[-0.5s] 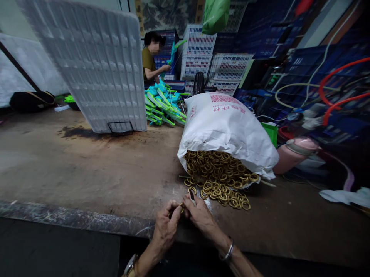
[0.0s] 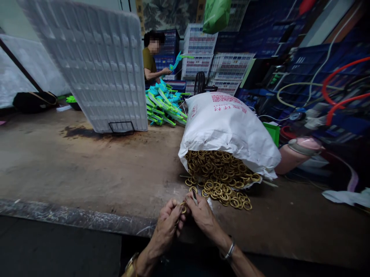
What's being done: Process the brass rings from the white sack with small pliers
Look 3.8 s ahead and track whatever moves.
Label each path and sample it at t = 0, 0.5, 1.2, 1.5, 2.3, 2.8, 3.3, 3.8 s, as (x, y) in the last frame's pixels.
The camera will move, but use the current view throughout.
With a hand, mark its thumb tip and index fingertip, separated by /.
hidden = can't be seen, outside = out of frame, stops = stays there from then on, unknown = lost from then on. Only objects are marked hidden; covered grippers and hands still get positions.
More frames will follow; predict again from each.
small white-handled cutting tool: (194, 197) (186, 208) (197, 191) (194, 191) (197, 201) (196, 199) (198, 202) (190, 208)
bunch of brass rings: hidden hidden (171, 219) (169, 220) (173, 208) (173, 212) (180, 217) hidden
brass ring: (183, 208) (180, 206) (175, 208) hidden hidden hidden hidden hidden
brass ring: hidden hidden hidden (191, 192) (186, 204) stops
left hand: (183, 203)/(181, 210) (181, 203)/(179, 208) (173, 200)/(175, 207) (174, 201)/(174, 204) (185, 201)/(183, 209) (187, 203)/(187, 210) (185, 202)/(185, 210) (186, 204)/(185, 213)
right hand: (186, 197)/(186, 205) (193, 215)/(183, 209) (200, 195)/(197, 191) (199, 195)/(196, 191) (189, 197)/(189, 203) (188, 198)/(190, 204) (191, 198)/(189, 204) (195, 215)/(186, 211)

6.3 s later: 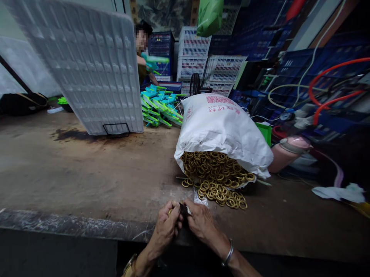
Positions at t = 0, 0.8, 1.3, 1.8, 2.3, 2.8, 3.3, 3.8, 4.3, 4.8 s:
small white-handled cutting tool: (186, 209) (183, 189) (193, 200) (196, 198) (191, 199) (187, 209) (187, 199) (187, 190) (200, 195) (198, 197)
bunch of brass rings: (171, 212) (168, 224) (167, 222) hidden hidden hidden hidden (168, 225) (169, 217) (169, 206)
brass ring: hidden hidden (186, 200) (183, 208) (183, 207) (181, 206) (182, 211) hidden hidden hidden
brass ring: hidden hidden hidden hidden hidden hidden hidden hidden (187, 195) (183, 201)
left hand: (182, 203)/(180, 212) (173, 203)/(176, 210) (172, 202)/(172, 208) (182, 203)/(181, 210) (184, 206)/(183, 216) (183, 204)/(181, 213) (181, 210)/(180, 218) (175, 205)/(175, 207) (174, 198)/(174, 204) (181, 197)/(180, 206)
right hand: (192, 215)/(183, 212) (190, 192)/(186, 188) (189, 198)/(188, 202) (185, 201)/(188, 208) (183, 201)/(185, 207) (192, 216)/(184, 213) (195, 204)/(189, 200) (194, 193)/(190, 189) (190, 192)/(190, 198) unknown

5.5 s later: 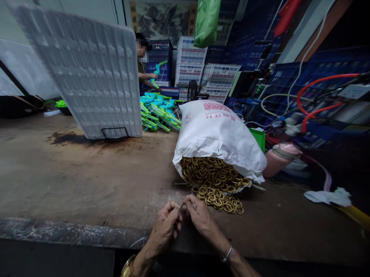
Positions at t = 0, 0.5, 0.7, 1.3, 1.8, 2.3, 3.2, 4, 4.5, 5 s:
small white-handled cutting tool: (193, 205) (187, 210) (194, 206) (189, 198) (195, 205) (191, 208) (191, 204) (187, 214) (185, 214) (203, 192)
bunch of brass rings: (168, 216) (169, 219) (169, 222) (169, 231) (169, 227) (169, 223) (171, 217) hidden hidden (172, 234)
brass ring: (181, 206) (180, 210) (180, 211) (175, 215) hidden hidden hidden hidden hidden hidden
brass ring: hidden (189, 199) (189, 199) (187, 204) (186, 208) (180, 214) (182, 214) (181, 213) (181, 214) hidden
left hand: (180, 205)/(180, 214) (184, 213)/(179, 221) (180, 212)/(178, 218) (178, 213)/(176, 209) (177, 210)/(175, 210) (179, 209)/(179, 215) (183, 211)/(181, 218) (180, 211)/(179, 219) (182, 215)/(180, 225) (180, 211)/(181, 217)
right hand: (186, 203)/(184, 210) (193, 218)/(185, 211) (196, 209)/(190, 205) (190, 201)/(189, 197) (187, 203)/(184, 204) (182, 209)/(183, 212) (184, 206)/(186, 211) (188, 217)/(183, 218) (193, 219)/(186, 212) (207, 195)/(205, 188)

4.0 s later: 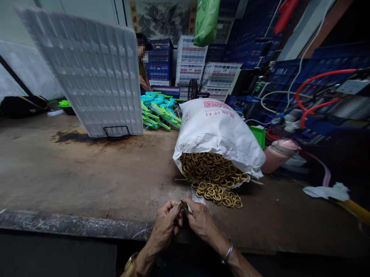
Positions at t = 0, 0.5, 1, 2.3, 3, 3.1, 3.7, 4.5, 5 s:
small white-handled cutting tool: (187, 208) (185, 208) (202, 187) (193, 197) (190, 200) (191, 198) (185, 209) (201, 192) (207, 196)
bunch of brass rings: hidden hidden (172, 225) hidden hidden hidden (168, 212) hidden hidden
brass ring: hidden hidden (199, 191) (181, 198) (181, 204) (181, 204) (179, 206) hidden hidden
right hand: (188, 210)/(184, 211) (193, 212)/(186, 206) (207, 190)/(204, 183) (182, 197)/(183, 199) (181, 199)/(183, 204) (183, 198)/(183, 204) (191, 216)/(182, 209) (206, 195)/(201, 191) (202, 192)/(197, 192)

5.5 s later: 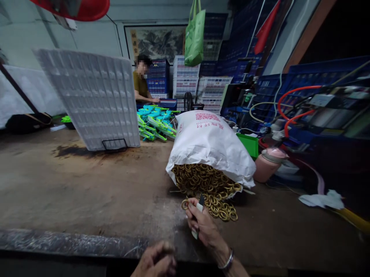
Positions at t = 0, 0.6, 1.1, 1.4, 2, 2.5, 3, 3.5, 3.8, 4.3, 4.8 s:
small white-handled cutting tool: (199, 207) (193, 210) (188, 213) (186, 220) (183, 224) (210, 219) (204, 218) (197, 216) (196, 216) (195, 216) (191, 215)
brass ring: (185, 205) (180, 213) (179, 216) (179, 217) (176, 222) (176, 224) hidden hidden hidden hidden hidden
brass ring: hidden (206, 216) (206, 216) (206, 216) (206, 216) (206, 216) (195, 219) (182, 221) (185, 225) (183, 223) (181, 223)
left hand: (173, 250)/(174, 248) (179, 217)/(179, 223) (180, 216)/(180, 226) (178, 215)/(177, 224) (178, 223)/(177, 233) (176, 223)/(178, 231) (178, 222)/(179, 227) (184, 226)/(186, 222) (183, 224)/(183, 231) (184, 224)/(185, 230) (183, 223)/(182, 234)
right hand: (188, 203)/(189, 206) (182, 207)/(181, 207) (180, 211)/(180, 218) (186, 221)/(180, 221) (188, 232)/(181, 226) (211, 219)/(209, 216) (205, 221)/(203, 217) (185, 222)/(189, 222) (185, 217)/(188, 221) (184, 214)/(186, 222) (183, 214)/(183, 227)

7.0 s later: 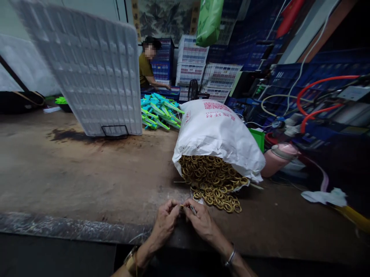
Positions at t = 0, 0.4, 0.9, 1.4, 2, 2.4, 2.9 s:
small white-handled cutting tool: (193, 209) (193, 202) (191, 209) (186, 212) (198, 197) (203, 196) (201, 197)
brass ring: hidden hidden hidden hidden hidden (196, 198) (186, 202)
small bunch of brass rings: hidden hidden hidden hidden (172, 228) (174, 221) (175, 211)
left hand: (183, 205)/(182, 209) (183, 207)/(181, 213) (182, 204)/(181, 212) (182, 206)/(180, 215) (179, 207)/(182, 218) (179, 205)/(179, 211) (184, 207)/(188, 202)
right hand: (183, 207)/(184, 213) (183, 203)/(185, 211) (190, 211)/(186, 212) (192, 221)/(183, 213) (204, 201)/(200, 196) (205, 199)/(199, 194) (192, 198)/(191, 201)

